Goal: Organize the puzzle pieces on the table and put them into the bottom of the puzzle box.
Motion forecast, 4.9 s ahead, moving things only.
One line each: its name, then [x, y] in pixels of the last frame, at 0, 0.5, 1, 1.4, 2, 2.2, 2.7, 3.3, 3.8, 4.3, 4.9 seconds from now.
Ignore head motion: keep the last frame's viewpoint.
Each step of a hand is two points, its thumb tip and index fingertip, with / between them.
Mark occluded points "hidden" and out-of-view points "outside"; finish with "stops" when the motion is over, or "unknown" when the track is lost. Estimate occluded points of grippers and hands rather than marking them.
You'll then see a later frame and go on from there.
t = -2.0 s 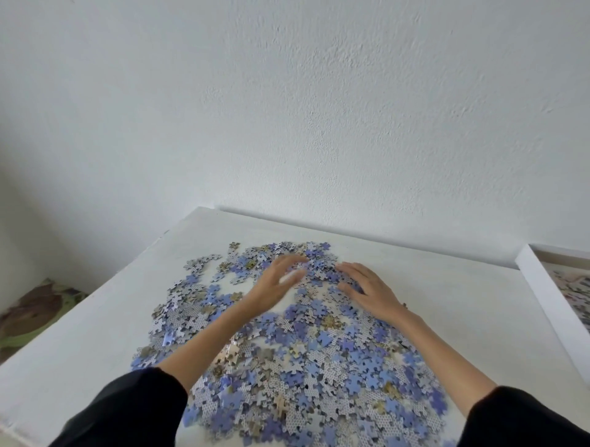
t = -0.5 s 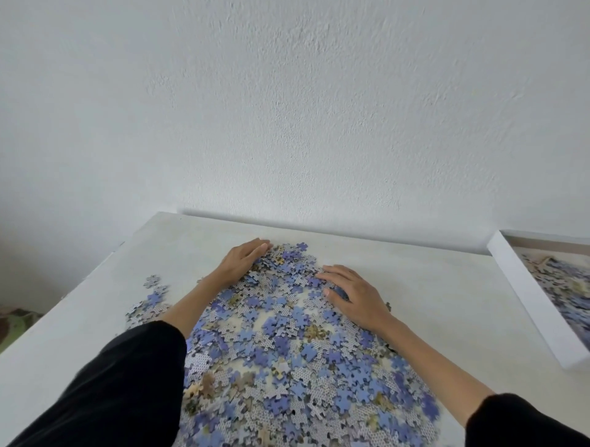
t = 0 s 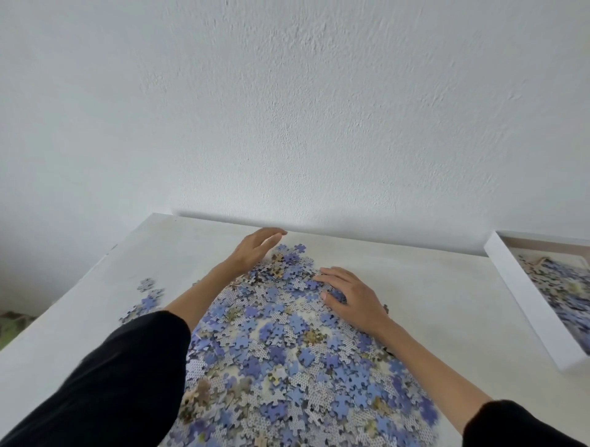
pile of blue and grey puzzle pieces: [290, 355] [291, 351] [271, 357] [267, 359] [276, 363] [275, 366] [281, 365] [278, 363] [277, 359] [277, 360] [257, 315]
handful of puzzle pieces: hidden hidden hidden hidden hidden hidden hidden hidden [239, 367] [238, 346] [262, 326]
handful of puzzle pieces: hidden hidden hidden hidden hidden hidden hidden hidden [304, 358] [315, 337] [334, 307]
left hand: [282, 234]/[290, 235] [295, 247]/[303, 260] [199, 247]/[212, 249] [172, 277]/[178, 266] [109, 324]/[128, 313] [108, 367]/[112, 341] [181, 388]/[176, 320] [278, 436]/[259, 327] [267, 398]/[255, 323] [268, 354]/[251, 343] [293, 342]/[296, 317]
right hand: [321, 292]/[313, 276] [322, 291]/[313, 276] [322, 292]/[312, 279] [323, 291]/[313, 279] [323, 294]/[313, 281] [322, 293]/[313, 281] [318, 322]/[313, 289] outside/[298, 343] [287, 385]/[280, 328] [297, 351]/[294, 329] [313, 317]/[312, 298]

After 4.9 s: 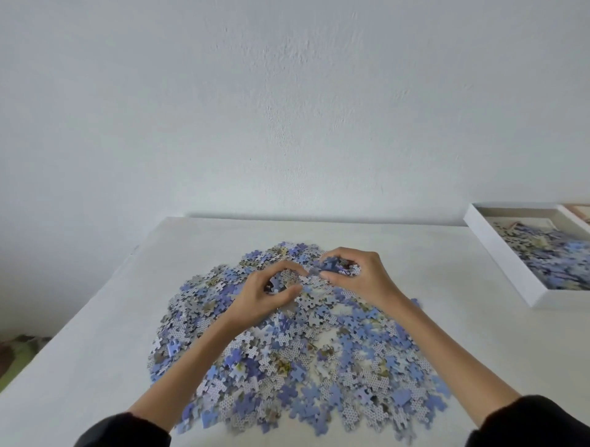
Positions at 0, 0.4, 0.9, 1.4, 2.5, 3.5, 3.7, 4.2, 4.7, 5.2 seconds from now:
handful of puzzle pieces: [281, 281] [317, 264] [472, 238] [579, 235] hidden hidden hidden hidden hidden hidden
handful of puzzle pieces: [337, 265] [384, 250] [539, 219] [588, 216] hidden hidden hidden hidden hidden hidden
left hand: [308, 289]/[307, 274] [340, 272]/[342, 260] [494, 236]/[495, 230] outside [566, 267]/[543, 247] [559, 240]/[552, 234] [514, 249]/[513, 241] [346, 310]/[334, 295] [256, 364]/[248, 300] [278, 319]/[271, 285]
right hand: [321, 275]/[319, 261] [365, 257]/[364, 246] [516, 226]/[515, 216] [565, 221]/[566, 215] [558, 241]/[538, 239] [555, 222]/[542, 207] [513, 217]/[500, 202] [359, 295]/[349, 272] [343, 371]/[345, 298] [351, 337]/[352, 293]

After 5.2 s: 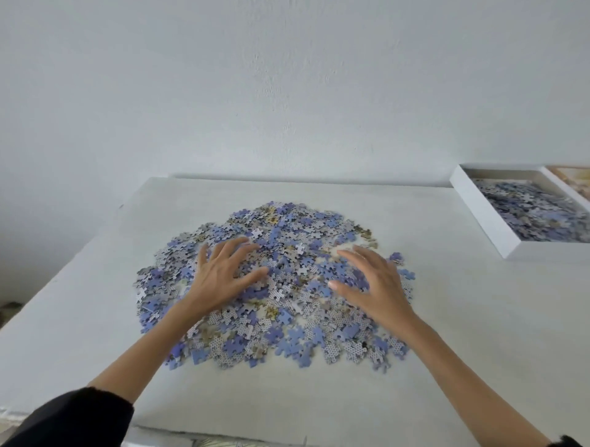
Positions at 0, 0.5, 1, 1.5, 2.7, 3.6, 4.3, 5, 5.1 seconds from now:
pile of blue and grey puzzle pieces: [277, 286] [269, 283] [274, 279] [273, 277] [279, 266] stops
handful of puzzle pieces: hidden hidden hidden hidden [223, 252] [354, 211] [519, 183] hidden hidden
handful of puzzle pieces: hidden hidden hidden hidden [290, 238] [422, 205] [576, 165] hidden hidden
left hand: [265, 269]/[259, 240] [280, 259]/[276, 238] [202, 285]/[206, 253] [240, 324]/[227, 255] [244, 256]/[244, 242] [382, 217]/[384, 199] [546, 191]/[555, 175] [575, 215]/[562, 209] [579, 207]/[566, 208]
right hand: [334, 282]/[338, 246] [321, 357]/[355, 279] [310, 307]/[334, 253] [282, 313]/[300, 247] [271, 248]/[270, 234] [404, 203]/[397, 196] [553, 168]/[546, 162] [546, 177]/[539, 173] [543, 177]/[537, 174]

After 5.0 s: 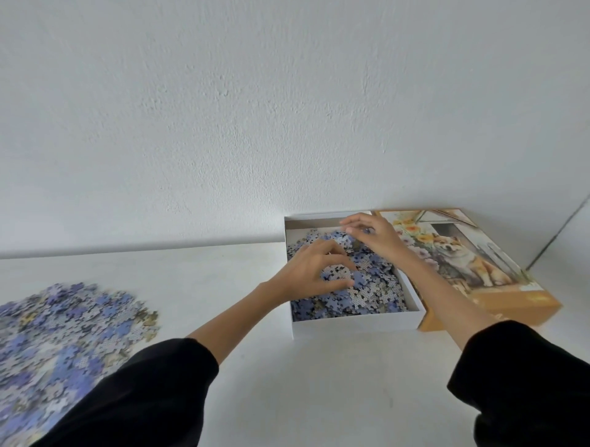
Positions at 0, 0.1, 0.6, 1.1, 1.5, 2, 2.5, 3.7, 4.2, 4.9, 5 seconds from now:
pile of blue and grey puzzle pieces: [55, 350] [55, 350] [55, 350] [55, 350] [55, 350] [23, 406] [2, 431] [10, 413] stops
handful of puzzle pieces: hidden hidden hidden hidden hidden hidden hidden outside [11, 315] [261, 276] [286, 268]
handful of puzzle pieces: hidden hidden hidden hidden hidden hidden hidden [13, 312] [98, 290] [313, 237] [331, 230]
left hand: [355, 280]/[355, 269] [355, 271]/[356, 269] [347, 273]/[353, 278] [199, 277]/[212, 278] outside outside outside outside [40, 321]/[44, 304] [279, 285]/[281, 274] [304, 280]/[306, 267]
right hand: [345, 232]/[340, 227] [342, 231]/[338, 228] [333, 231]/[327, 227] [214, 229]/[200, 223] [29, 305]/[25, 288] outside/[1, 291] outside outside [79, 308]/[72, 291] [293, 252]/[291, 238] [312, 244]/[311, 231]

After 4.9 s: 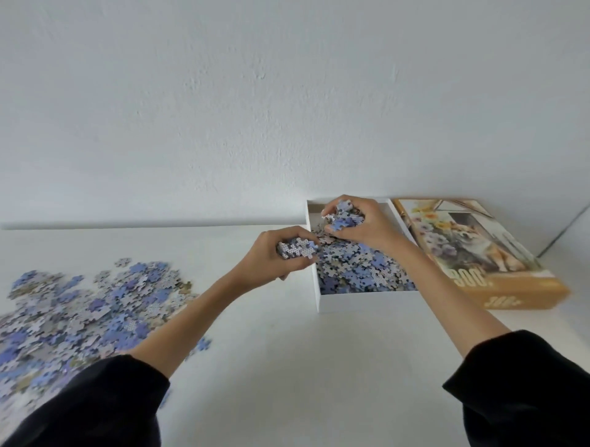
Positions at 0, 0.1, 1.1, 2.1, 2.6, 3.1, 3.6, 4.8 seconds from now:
pile of blue and grey puzzle pieces: [83, 327] [83, 327] [83, 327] [83, 327] [71, 374] [83, 375] [98, 326] [98, 326]
handful of puzzle pieces: [298, 249] [320, 244] hidden hidden hidden hidden hidden hidden
handful of puzzle pieces: [345, 217] [361, 211] hidden hidden hidden hidden hidden hidden
handful of puzzle pieces: hidden hidden hidden hidden hidden [26, 339] [27, 320] [231, 249]
handful of puzzle pieces: hidden hidden hidden hidden hidden [80, 324] [100, 299] [287, 229]
left hand: [314, 258]/[316, 248] [337, 255]/[339, 243] [379, 240]/[378, 245] [60, 289]/[82, 284] outside [26, 367]/[54, 285] [45, 324]/[53, 302] [246, 252]/[250, 235]
right hand: [325, 230]/[324, 216] [342, 224]/[342, 211] [356, 202]/[350, 205] [104, 309]/[113, 273] [57, 328]/[104, 272] [49, 367]/[69, 294] [81, 313]/[79, 299] [273, 235]/[264, 214]

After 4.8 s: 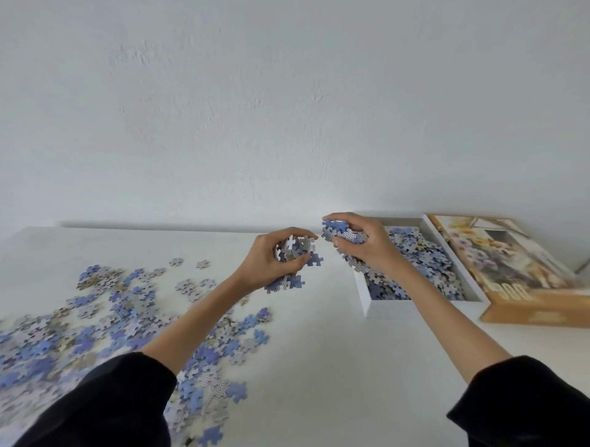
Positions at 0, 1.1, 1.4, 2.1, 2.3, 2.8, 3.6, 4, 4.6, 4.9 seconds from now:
pile of blue and grey puzzle pieces: [120, 346] [120, 346] [120, 346] [120, 346] [120, 346] [120, 346] [120, 346] [120, 346] [128, 373] [133, 374]
left hand: [308, 254]/[311, 239] [430, 278]/[427, 257] [440, 275]/[419, 257] [411, 262]/[406, 252] [406, 265]/[396, 247] [401, 252]/[388, 239] [384, 243]/[382, 232] [285, 248]/[284, 235] [53, 382]/[33, 322] [72, 369]/[72, 308]
right hand: [330, 241]/[324, 220] [391, 221]/[388, 223] [408, 210]/[392, 217] [404, 240]/[401, 235] [406, 236]/[396, 230] [415, 235]/[402, 232] [400, 233]/[390, 224] [313, 253]/[302, 241] [117, 433]/[147, 322] [99, 411]/[125, 318]

